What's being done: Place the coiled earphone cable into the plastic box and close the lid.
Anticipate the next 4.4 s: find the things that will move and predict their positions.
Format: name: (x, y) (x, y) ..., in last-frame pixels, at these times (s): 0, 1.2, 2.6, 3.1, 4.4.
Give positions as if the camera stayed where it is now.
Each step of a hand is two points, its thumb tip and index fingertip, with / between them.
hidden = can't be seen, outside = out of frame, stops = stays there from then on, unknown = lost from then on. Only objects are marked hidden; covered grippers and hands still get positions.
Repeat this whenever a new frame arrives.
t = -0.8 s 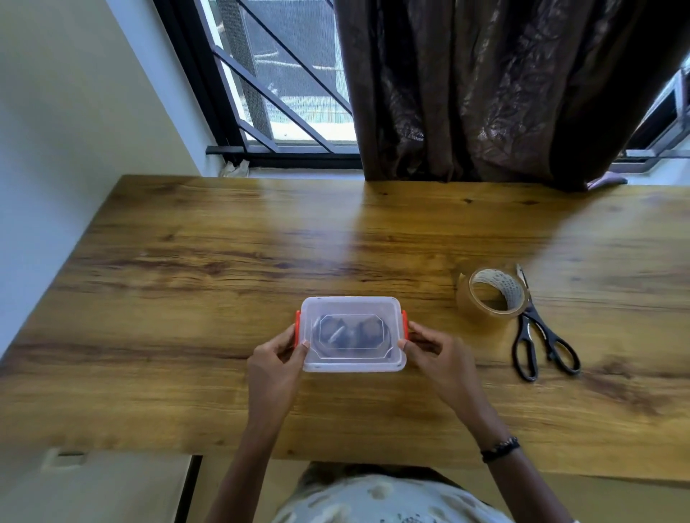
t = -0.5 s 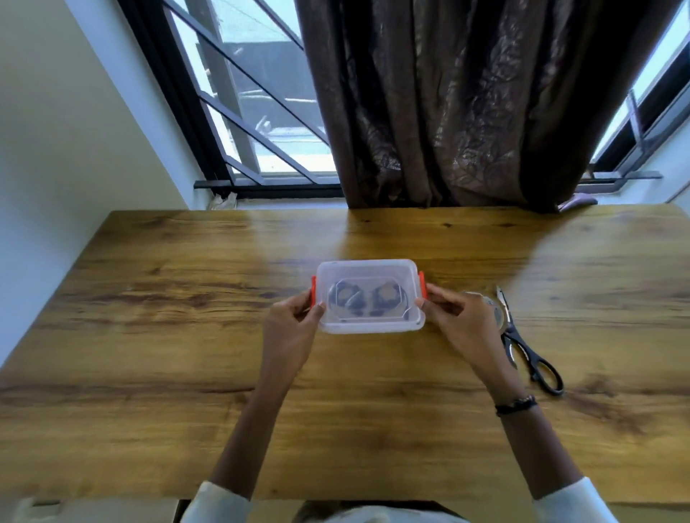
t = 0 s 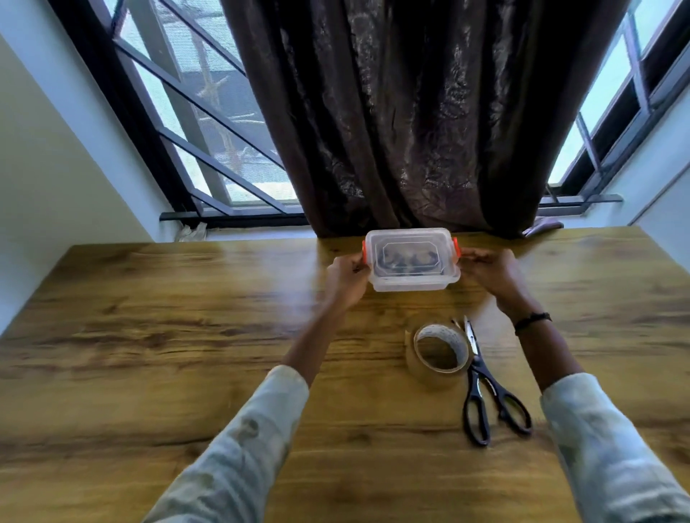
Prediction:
clear plastic box with red latches: (411, 259) (436, 256) stops
roll of brown tape: (439, 352) (439, 352) (439, 352) (440, 349) (431, 310)
black-handled scissors: (484, 385) (484, 385) (493, 380) (508, 354) (475, 343)
left hand: (371, 267)/(375, 266) (396, 264)/(384, 253) (471, 407)/(471, 388) (452, 382)/(449, 365) (443, 337)/(438, 324)
right hand: (448, 264)/(452, 257) (483, 262)/(483, 257) (489, 412)/(503, 419) (506, 385)/(511, 382) (471, 369)/(487, 376)

